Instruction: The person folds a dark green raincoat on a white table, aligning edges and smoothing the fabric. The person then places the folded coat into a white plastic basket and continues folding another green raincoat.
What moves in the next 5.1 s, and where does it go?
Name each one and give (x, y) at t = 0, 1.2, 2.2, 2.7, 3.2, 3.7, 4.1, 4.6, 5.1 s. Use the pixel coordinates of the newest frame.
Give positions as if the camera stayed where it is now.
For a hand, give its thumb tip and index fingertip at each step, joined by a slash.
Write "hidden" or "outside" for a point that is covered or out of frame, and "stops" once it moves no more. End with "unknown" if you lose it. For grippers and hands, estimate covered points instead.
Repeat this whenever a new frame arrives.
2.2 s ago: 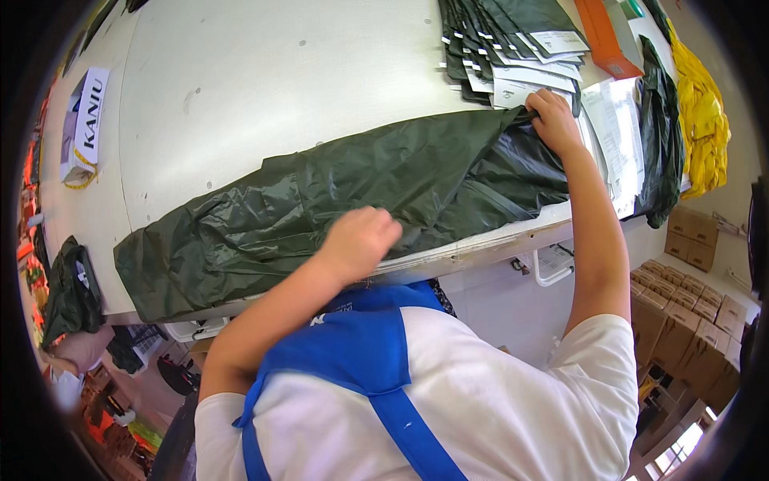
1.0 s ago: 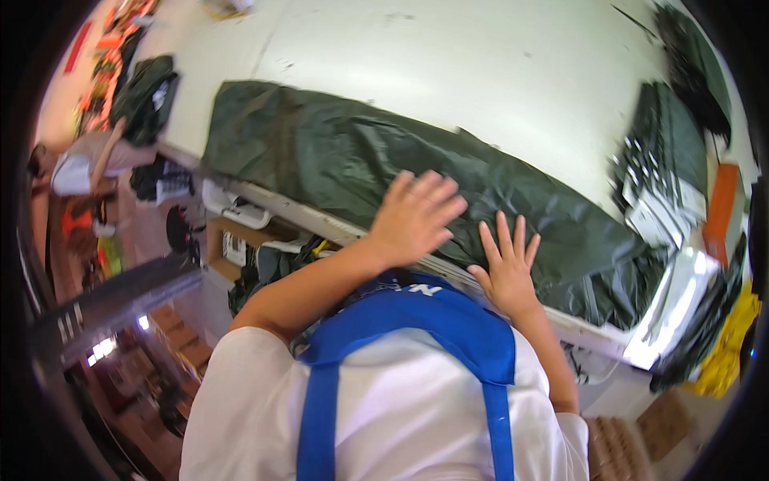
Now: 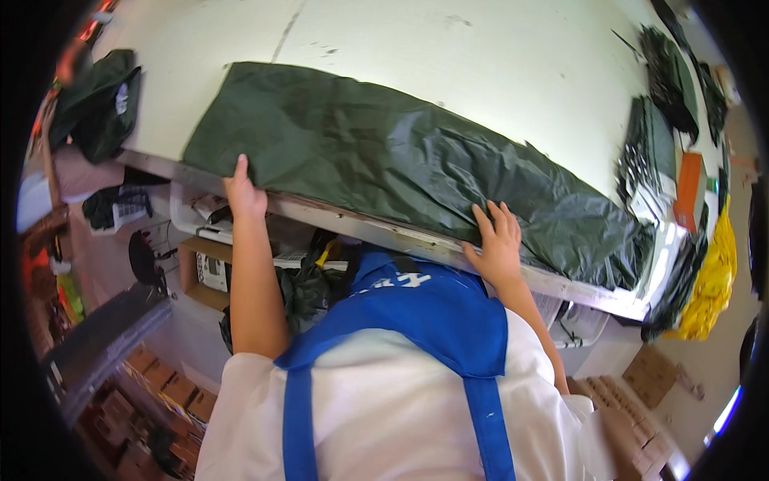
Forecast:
dark green raincoat: (415, 162) (360, 162) (329, 156) (333, 164) (329, 164) (335, 176) (582, 207) (558, 224) (538, 217)
left hand: (243, 156)/(237, 149) (232, 127)/(230, 117) (278, 177)/(270, 149) (284, 187)/(277, 158) (262, 157)/(256, 144) (494, 244)/(502, 219) (490, 181)/(484, 155) (477, 189)/(476, 164) (454, 229)/(471, 211)
right hand: (470, 244)/(479, 208) (262, 153)/(244, 130) (305, 91)/(304, 78) (301, 104)/(307, 99) (263, 105)/(295, 103) (260, 86)/(265, 82) (680, 222)/(674, 200) (619, 256)/(615, 249) (620, 258)/(622, 251)

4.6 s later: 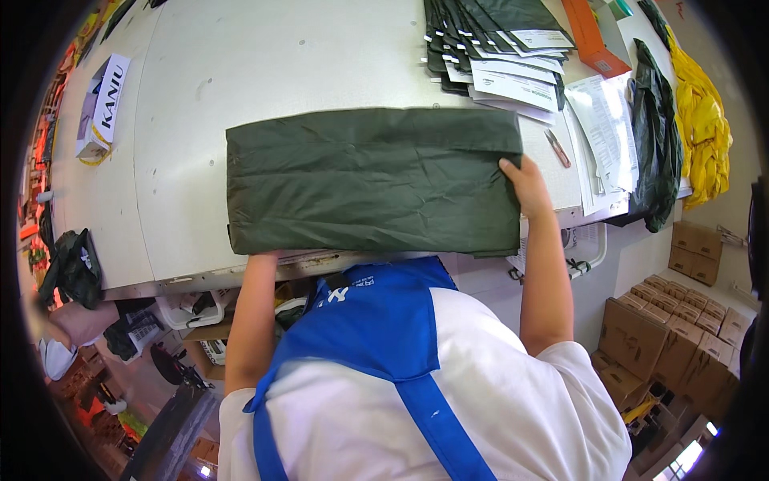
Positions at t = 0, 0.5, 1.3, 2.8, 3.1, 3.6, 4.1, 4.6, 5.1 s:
dark green raincoat: (375, 180) (379, 181) (378, 197) (425, 200) (420, 197) (423, 191) (413, 189) (407, 193) (423, 191)
left hand: (279, 202)/(266, 183) (257, 252)/(241, 235) (260, 154)/(258, 158) (483, 149)/(488, 128) (478, 142)/(481, 120) (471, 128)/(471, 108) (403, 126)/(395, 137) (424, 124)/(420, 122) (483, 123)/(484, 125)
right hand: (502, 160)/(496, 156) (515, 161)/(518, 151) (530, 152)/(528, 157) (488, 238)/(495, 225) (498, 234)/(510, 227) (504, 232)/(511, 215) (507, 143)/(506, 130) (519, 177)/(524, 166) (509, 236)/(514, 203)

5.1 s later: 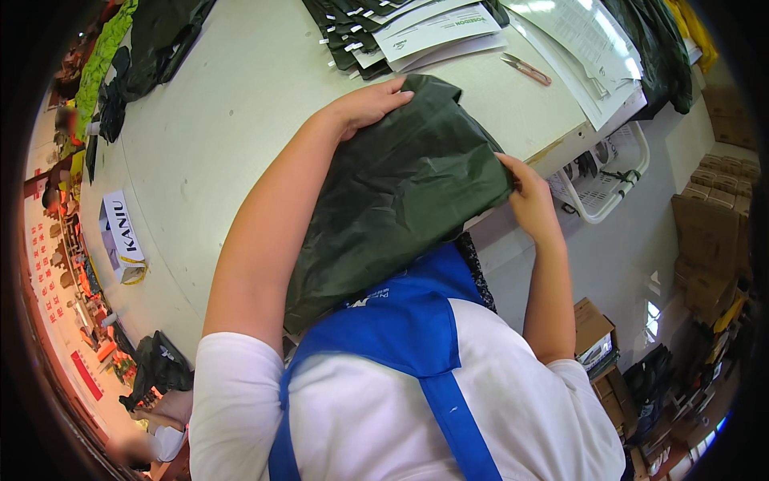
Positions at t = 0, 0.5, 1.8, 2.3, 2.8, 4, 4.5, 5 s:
dark green raincoat: (390, 195) (380, 207) (419, 177) (410, 163) (368, 171) (327, 183) (323, 180) (316, 178)
left hand: (415, 94)/(423, 93) (376, 120)/(366, 83) (357, 275)/(316, 190) (383, 226)/(340, 206) (289, 231)/(341, 202) (313, 231)/(321, 216) (304, 227)/(330, 212) (285, 227)/(309, 212)
right hand: (510, 196)/(499, 158) (439, 87)/(454, 76) (356, 200)/(343, 185) (458, 250)/(448, 237) (448, 153)/(444, 158) (416, 132)/(406, 137) (411, 166)/(403, 136) (389, 144)/(376, 122)

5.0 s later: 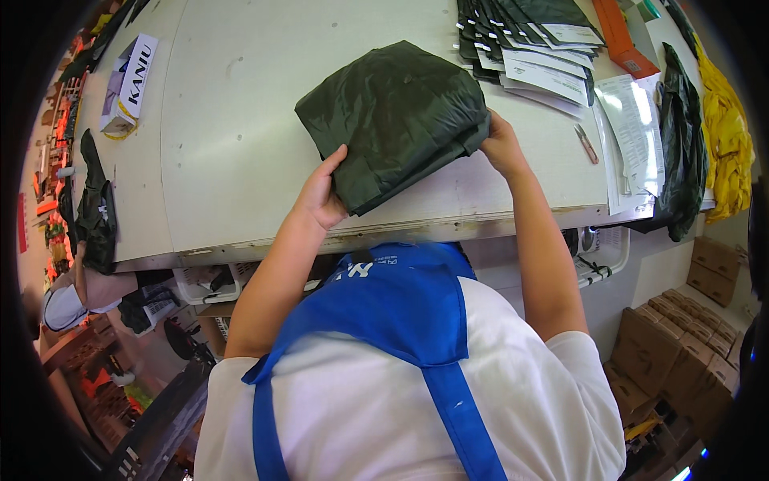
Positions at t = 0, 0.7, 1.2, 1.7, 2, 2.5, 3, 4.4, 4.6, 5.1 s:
dark green raincoat: (394, 123) (385, 134) (390, 149) (374, 144) (370, 157) (342, 223) (436, 201) (453, 146) (428, 154) (383, 196)
dark green pouch with white label: hidden hidden hidden hidden hidden hidden hidden (337, 145) (330, 137) (316, 125)
left hand: (345, 146)/(369, 148) (346, 163)/(347, 163) (350, 178)/(375, 182) (393, 191)/(383, 189) (408, 198)/(420, 198) (329, 163)/(340, 144) (454, 66)/(446, 57) (331, 203)/(311, 183) (345, 193)/(351, 178) (310, 170)/(319, 153)
right hand: (467, 134)/(467, 112) (484, 133)/(475, 124) (439, 149)/(435, 148) (417, 176)/(428, 133) (411, 223)/(418, 147) (424, 247)/(393, 201) (484, 267)/(487, 224) (466, 177)/(474, 158) (457, 191)/(460, 162) (429, 211)/(420, 174)

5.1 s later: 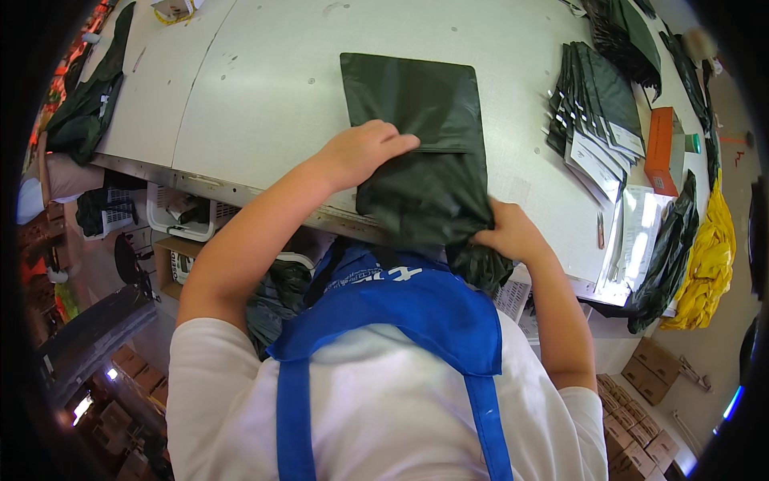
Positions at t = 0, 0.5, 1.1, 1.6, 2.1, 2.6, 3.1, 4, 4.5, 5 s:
dark green raincoat: (439, 207) (460, 236) (478, 212) (469, 208) (460, 219) (459, 221) (440, 213) (434, 220) (428, 230) (431, 243)
dark green pouch with white label: (415, 114) (422, 122) (504, 121) (481, 132) (466, 143) (472, 147) (454, 138) (451, 146) (452, 157) (459, 175)
left hand: (389, 153)/(406, 142) (467, 182)/(462, 170) (408, 188)/(414, 139) (417, 226)/(433, 180) (465, 203)/(428, 147) (436, 213)/(431, 158) (421, 206)/(411, 156) (421, 222)/(415, 177) (415, 241)/(403, 178) (401, 231)/(396, 187)
right hand: (478, 238)/(478, 202) (468, 229)/(485, 198) (501, 188)/(502, 173) (493, 168)/(503, 155) (482, 185)/(481, 177) (464, 173)/(468, 151) (447, 164)/(456, 136) (412, 163)/(417, 137) (461, 216)/(464, 202) (478, 232)/(491, 223)

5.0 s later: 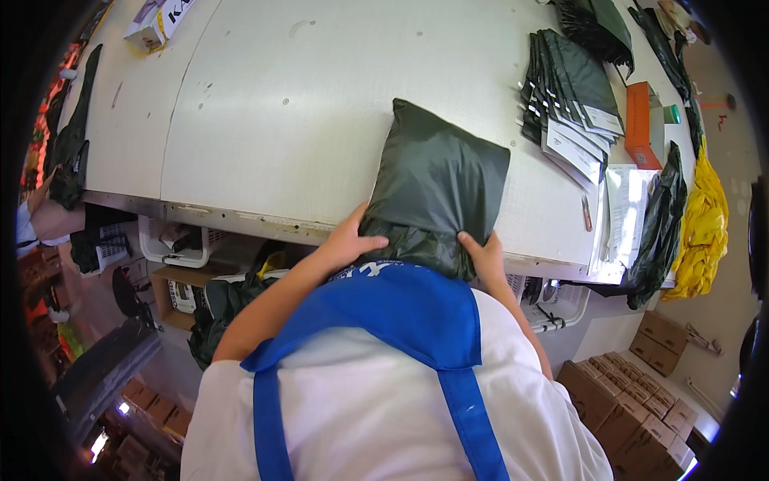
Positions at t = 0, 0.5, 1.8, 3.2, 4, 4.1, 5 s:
dark green raincoat: (418, 248) hidden (425, 218) (424, 225) (412, 218) (408, 217) (414, 178)
dark green pouch with white label: (437, 178) (433, 193) (470, 234) (469, 242) (461, 227) (458, 227) (476, 190)
left hand: (387, 240)/(377, 197) (395, 163)/(380, 153) (416, 199)/(416, 198) (430, 160)/(428, 155) (380, 200)/(377, 199) (380, 205)/(378, 206) (386, 196)/(380, 198)
right hand: (462, 231)/(475, 221) (440, 155)/(448, 141) (454, 170)/(453, 161) (452, 165)/(456, 153) (438, 168)/(455, 154) (433, 172)/(450, 156) (423, 206)/(423, 174)

